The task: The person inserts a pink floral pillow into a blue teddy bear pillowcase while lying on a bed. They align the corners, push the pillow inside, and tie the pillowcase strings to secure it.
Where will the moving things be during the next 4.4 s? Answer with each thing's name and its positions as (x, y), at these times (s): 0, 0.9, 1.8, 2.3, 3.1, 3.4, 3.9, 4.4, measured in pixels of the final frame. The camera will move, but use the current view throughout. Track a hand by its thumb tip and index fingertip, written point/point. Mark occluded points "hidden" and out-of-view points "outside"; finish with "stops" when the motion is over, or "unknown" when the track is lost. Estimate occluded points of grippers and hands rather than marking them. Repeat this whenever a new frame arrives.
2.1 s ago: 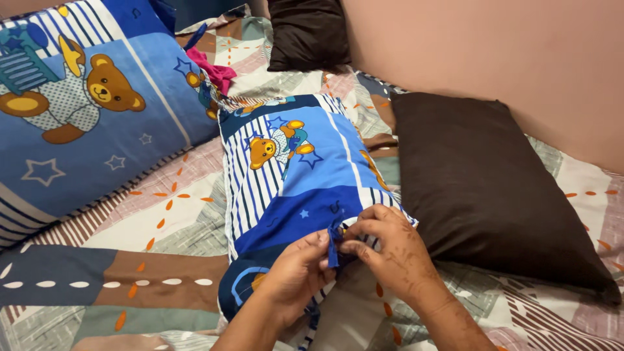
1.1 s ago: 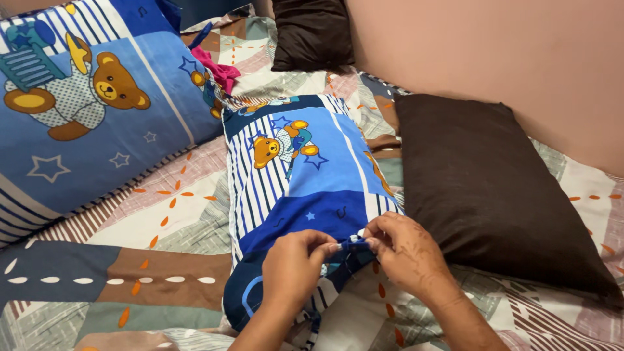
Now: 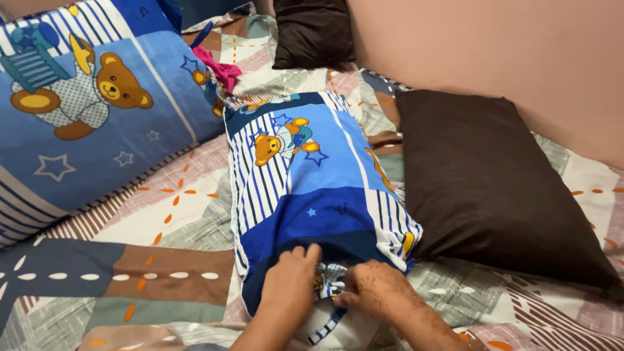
left hand: (308, 277)/(310, 259) (313, 214)/(323, 213) (321, 218)/(321, 220) (319, 220)/(326, 212) (337, 252)/(336, 236) (324, 233)/(317, 243) (328, 238)/(316, 254) (318, 245)/(304, 255)
right hand: (340, 305)/(352, 298) (353, 250)/(342, 244) (334, 257)/(326, 257) (348, 232)/(344, 231) (341, 237)/(332, 239) (332, 254)/(337, 231) (334, 256)/(325, 239) (330, 263)/(320, 255)

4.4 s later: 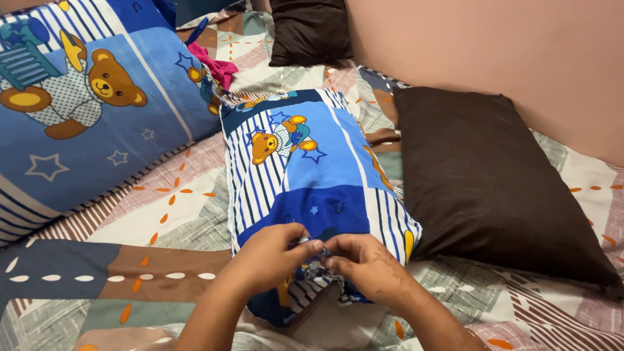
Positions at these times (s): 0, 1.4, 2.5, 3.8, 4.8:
left hand: (316, 244)/(301, 254) (280, 234)/(283, 241) (302, 217)/(307, 221) (325, 250)/(326, 237) (323, 242)/(314, 225)
right hand: (327, 262)/(318, 254) (326, 275)/(341, 265) (352, 226)/(341, 223) (345, 231)/(353, 220) (330, 246)/(330, 228)

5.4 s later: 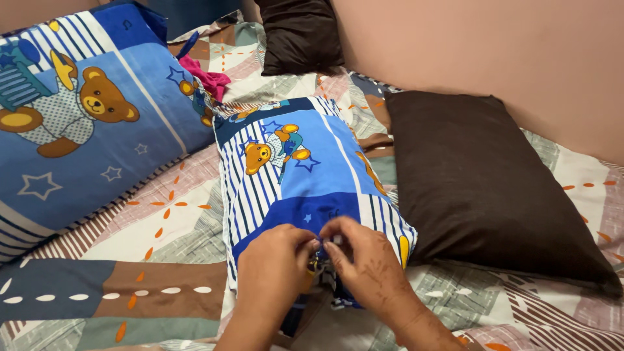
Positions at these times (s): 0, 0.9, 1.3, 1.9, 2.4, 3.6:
left hand: (313, 246)/(311, 240) (304, 241)/(304, 256) (306, 243)/(307, 261) (302, 235)/(305, 253) (301, 246)/(301, 266) (304, 279)/(295, 247)
right hand: (327, 248)/(328, 236) (321, 254)/(322, 240) (319, 254)/(321, 237) (324, 248)/(330, 236) (318, 260)/(319, 246) (359, 280)/(349, 240)

